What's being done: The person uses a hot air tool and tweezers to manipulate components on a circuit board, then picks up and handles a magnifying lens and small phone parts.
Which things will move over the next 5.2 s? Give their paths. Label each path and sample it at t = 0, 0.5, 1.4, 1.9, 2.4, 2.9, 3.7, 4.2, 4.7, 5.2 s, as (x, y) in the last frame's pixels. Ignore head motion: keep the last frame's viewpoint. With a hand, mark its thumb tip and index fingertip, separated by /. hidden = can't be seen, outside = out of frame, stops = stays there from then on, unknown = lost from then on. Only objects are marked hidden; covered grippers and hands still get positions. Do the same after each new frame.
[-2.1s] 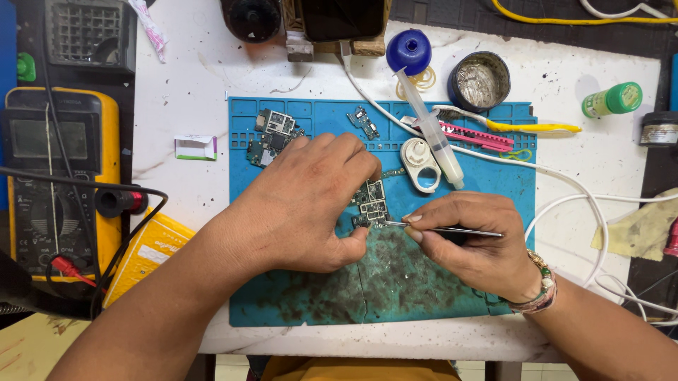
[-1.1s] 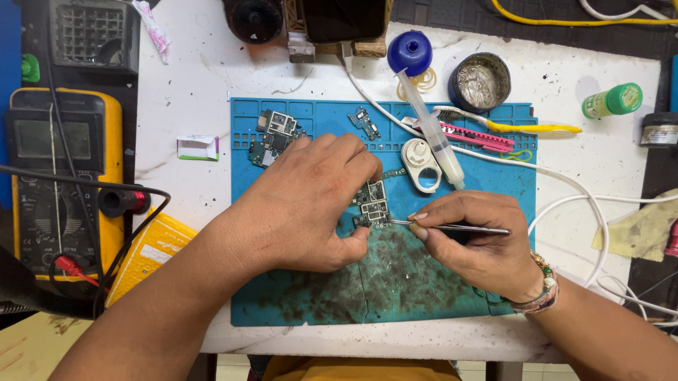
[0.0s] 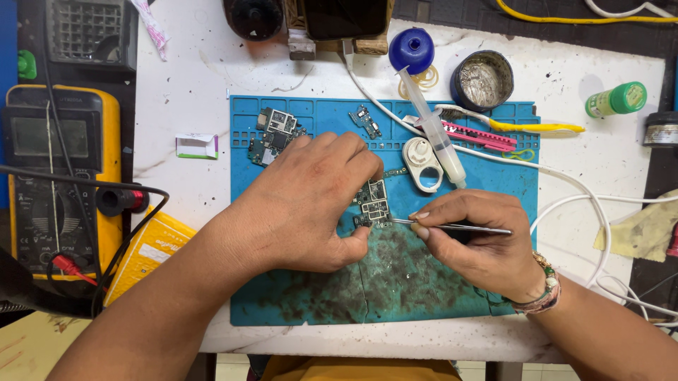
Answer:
right hand: (428, 232)/(423, 220) (429, 230)/(423, 218) (429, 232)/(421, 219) (429, 231)/(421, 218) (429, 229)/(423, 217) (429, 229)/(424, 218) (428, 226)/(425, 215) (428, 222)/(428, 210) stops

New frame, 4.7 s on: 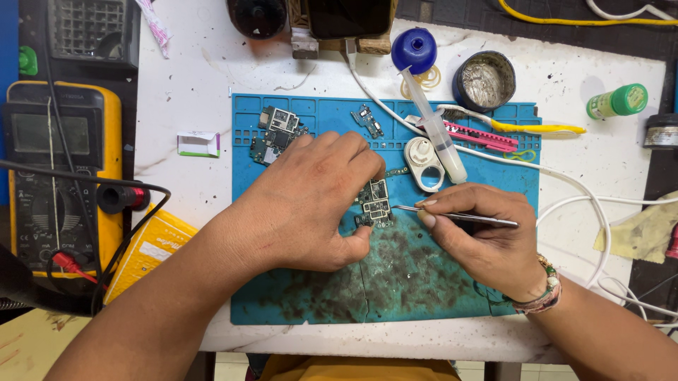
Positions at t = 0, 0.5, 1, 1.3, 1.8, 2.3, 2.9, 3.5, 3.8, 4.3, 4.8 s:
metal tweezers: (456, 216) (455, 215) (447, 212) (438, 212) (431, 214) (430, 214) (426, 218) (429, 218) (427, 221) (428, 224) (435, 224)
right hand: (429, 219)/(429, 207) (430, 217)/(429, 205) (425, 216)/(422, 202) (415, 220)/(411, 203) (407, 221)/(404, 204) (404, 224)/(402, 204) (404, 228)/(399, 208) (406, 227)/(402, 209) (405, 229)/(399, 211) (408, 233)/(402, 217) (413, 231)/(407, 215)

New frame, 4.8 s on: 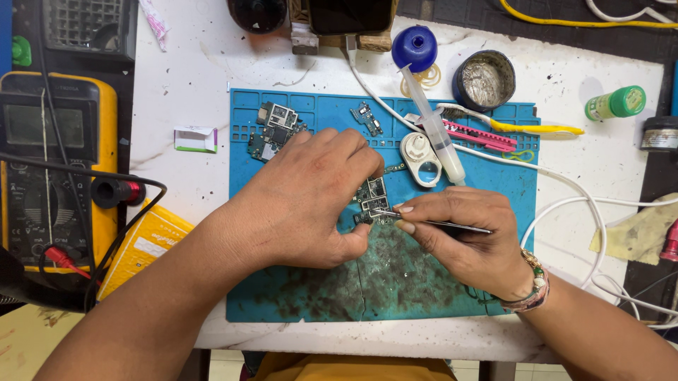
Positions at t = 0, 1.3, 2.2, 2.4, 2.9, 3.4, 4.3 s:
metal tweezers: (433, 222) (435, 225) (432, 235) (432, 235) (438, 232) (438, 230) (451, 224)
right hand: (411, 229)/(405, 212) (414, 231)/(406, 217) (415, 243)/(406, 233) (416, 244)/(407, 234) (421, 239)/(414, 229) (423, 235)/(414, 224) (425, 229)/(421, 217)

